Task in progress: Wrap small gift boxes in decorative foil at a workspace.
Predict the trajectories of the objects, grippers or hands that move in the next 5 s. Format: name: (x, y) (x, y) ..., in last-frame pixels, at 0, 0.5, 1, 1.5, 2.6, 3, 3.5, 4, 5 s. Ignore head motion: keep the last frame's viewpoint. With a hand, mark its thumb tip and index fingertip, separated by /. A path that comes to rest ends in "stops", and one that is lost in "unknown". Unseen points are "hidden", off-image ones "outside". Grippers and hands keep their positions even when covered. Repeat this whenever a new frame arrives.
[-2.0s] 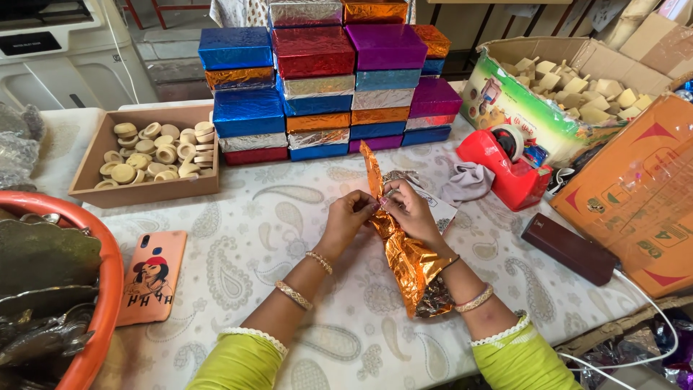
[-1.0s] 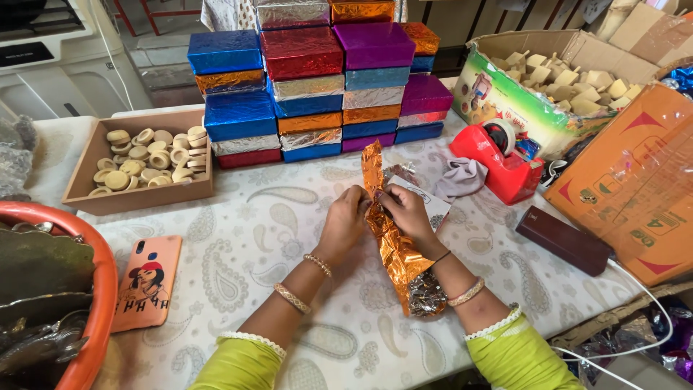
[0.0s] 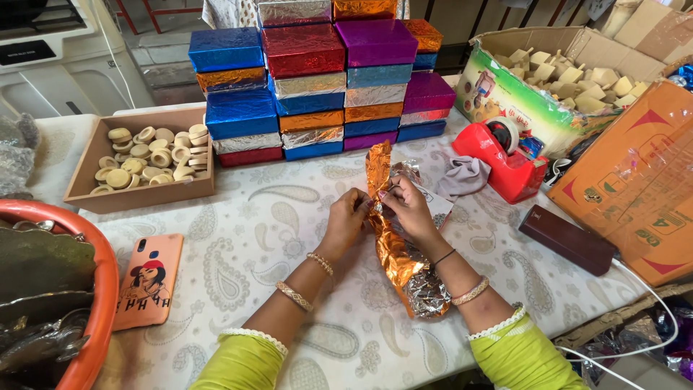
left hand: (372, 202)/(368, 203) (372, 202)/(366, 203) (362, 215)/(364, 203) (364, 214)/(365, 206) (379, 213)/(378, 204) (380, 213)/(378, 205) (369, 199)/(368, 195) (364, 202)/(362, 189) (386, 221)/(380, 194)
right hand: (381, 193)/(382, 189) (382, 194)/(383, 189) (383, 197)/(382, 186) (384, 197)/(384, 185) (388, 191)/(390, 183) (387, 190)/(390, 182) (380, 211)/(376, 183) (385, 204)/(386, 184) (388, 208)/(392, 202)

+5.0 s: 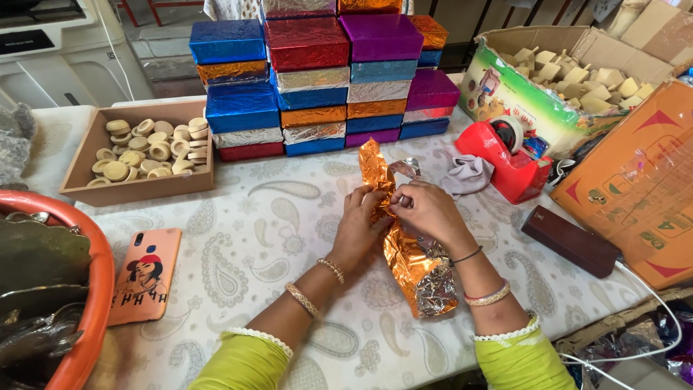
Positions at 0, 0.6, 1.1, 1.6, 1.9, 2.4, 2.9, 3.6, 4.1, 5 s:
left hand: (390, 220)/(384, 193) (385, 213)/(382, 197) (386, 215)/(381, 197) (388, 215)/(383, 197) (389, 215)/(383, 196) (391, 215)/(387, 198) (392, 214)/(387, 196) (392, 214)/(389, 198) (385, 226)/(390, 195) (406, 219)/(409, 206)
right hand: (393, 208)/(397, 202) (392, 208)/(398, 203) (394, 207)/(399, 204) (390, 205)/(396, 202) (394, 203)/(399, 201) (401, 201)/(405, 200) (405, 203)/(410, 203) (403, 194)/(418, 202) (408, 205)/(417, 204) (453, 177)/(454, 169)

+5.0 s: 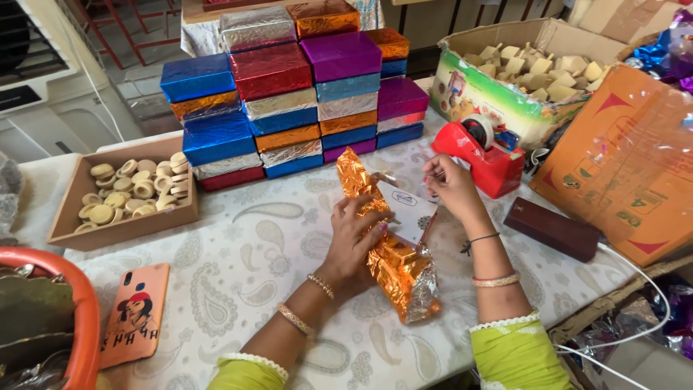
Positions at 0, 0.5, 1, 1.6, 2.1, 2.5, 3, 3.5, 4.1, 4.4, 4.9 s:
orange and silver foil sheet: (388, 245) (376, 235) (392, 248) (381, 258) (358, 240) (353, 252) (346, 257) (345, 255) (348, 256) (350, 258) (348, 253)
small white printed gift box: (405, 213) (405, 213) (405, 213) (393, 221) (394, 192) (345, 216) (338, 221) (336, 222) (341, 226) (341, 227) (346, 238)
left hand: (380, 225)/(384, 212) (359, 223)/(336, 236) (407, 266)/(409, 245) (349, 266)/(339, 229) (326, 266)/(311, 223) (319, 266)/(308, 215) (307, 265)/(300, 212) (301, 261)/(298, 215) (331, 246)/(325, 214) (336, 265)/(329, 211) (332, 276)/(333, 220)
right hand: (427, 179)/(427, 171) (466, 179)/(464, 182) (460, 186)/(453, 185) (396, 223)/(407, 199) (403, 188)/(419, 165) (362, 235)/(343, 215) (352, 253)/(346, 210) (353, 254)/(345, 214) (375, 210)/(376, 204) (381, 222)/(374, 194) (378, 222)/(373, 195)

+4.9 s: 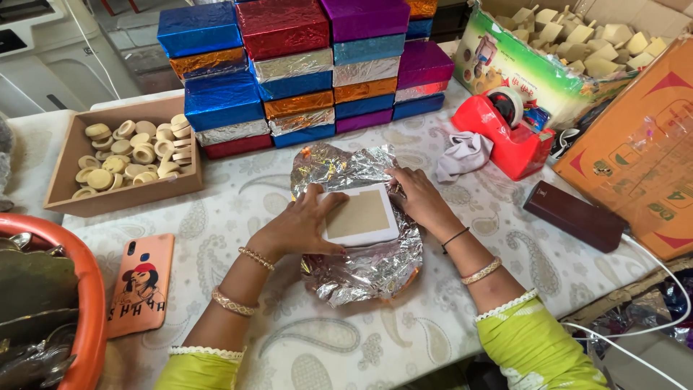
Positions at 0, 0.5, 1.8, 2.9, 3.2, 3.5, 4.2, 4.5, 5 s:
orange and silver foil sheet: (357, 230) (360, 229) (355, 212) (357, 211) (357, 208) (357, 207) (355, 210) stops
left hand: (342, 255)/(345, 196) (347, 262)/(347, 204) (334, 224)/(329, 212) (330, 218)/(314, 216) (329, 221)/(343, 203) (328, 222)/(348, 213) stops
right hand: (391, 199)/(388, 170) (391, 193)/(389, 174) (386, 206)/(388, 206) (387, 204)/(399, 202) (392, 205)/(401, 197) (401, 193)/(404, 184) (377, 192)/(373, 183) (361, 205)/(369, 199) (364, 201)/(369, 192)

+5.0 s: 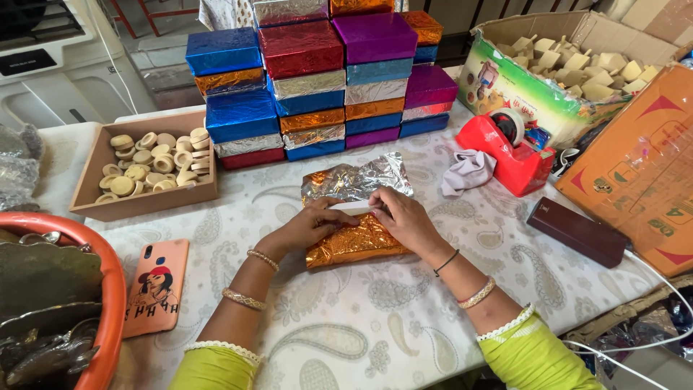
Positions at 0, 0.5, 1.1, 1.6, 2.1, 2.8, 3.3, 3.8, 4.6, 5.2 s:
left hand: (336, 232)/(355, 222) (337, 230)/(356, 222) (367, 225)/(358, 209) (367, 222)/(356, 219) (370, 225)/(367, 221) (367, 223)/(361, 212) (365, 218)/(353, 204) stops
right hand: (371, 211)/(375, 203) (368, 211)/(374, 208) (374, 209)/(376, 203) (370, 210)/(373, 209) (372, 209)/(375, 208) (411, 183)/(417, 181) (467, 186)/(464, 188) (472, 181)/(471, 186) (448, 189)/(448, 187) (389, 201)/(383, 192)

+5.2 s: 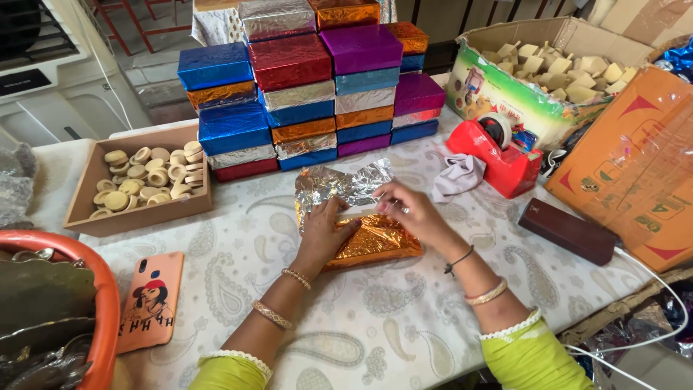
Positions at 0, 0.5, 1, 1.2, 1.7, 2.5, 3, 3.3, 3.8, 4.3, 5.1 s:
left hand: (359, 222)/(346, 208) (358, 224)/(345, 208) (358, 224)/(346, 209) (359, 223)/(347, 209) (359, 225)/(347, 212) (360, 226)/(345, 210) (360, 228)/(351, 210) (361, 227)/(353, 210) (358, 227)/(351, 212) (351, 218)/(348, 214) (334, 171)/(330, 171)
right hand: (382, 205)/(376, 196) (370, 226)/(356, 207) (369, 215)/(367, 201) (383, 198)/(383, 195) (393, 199)/(393, 190) (389, 218)/(391, 210) (391, 227)/(394, 209) (394, 221)/(396, 205) (374, 215)/(377, 207) (356, 252)/(350, 225) (352, 255)/(348, 230)

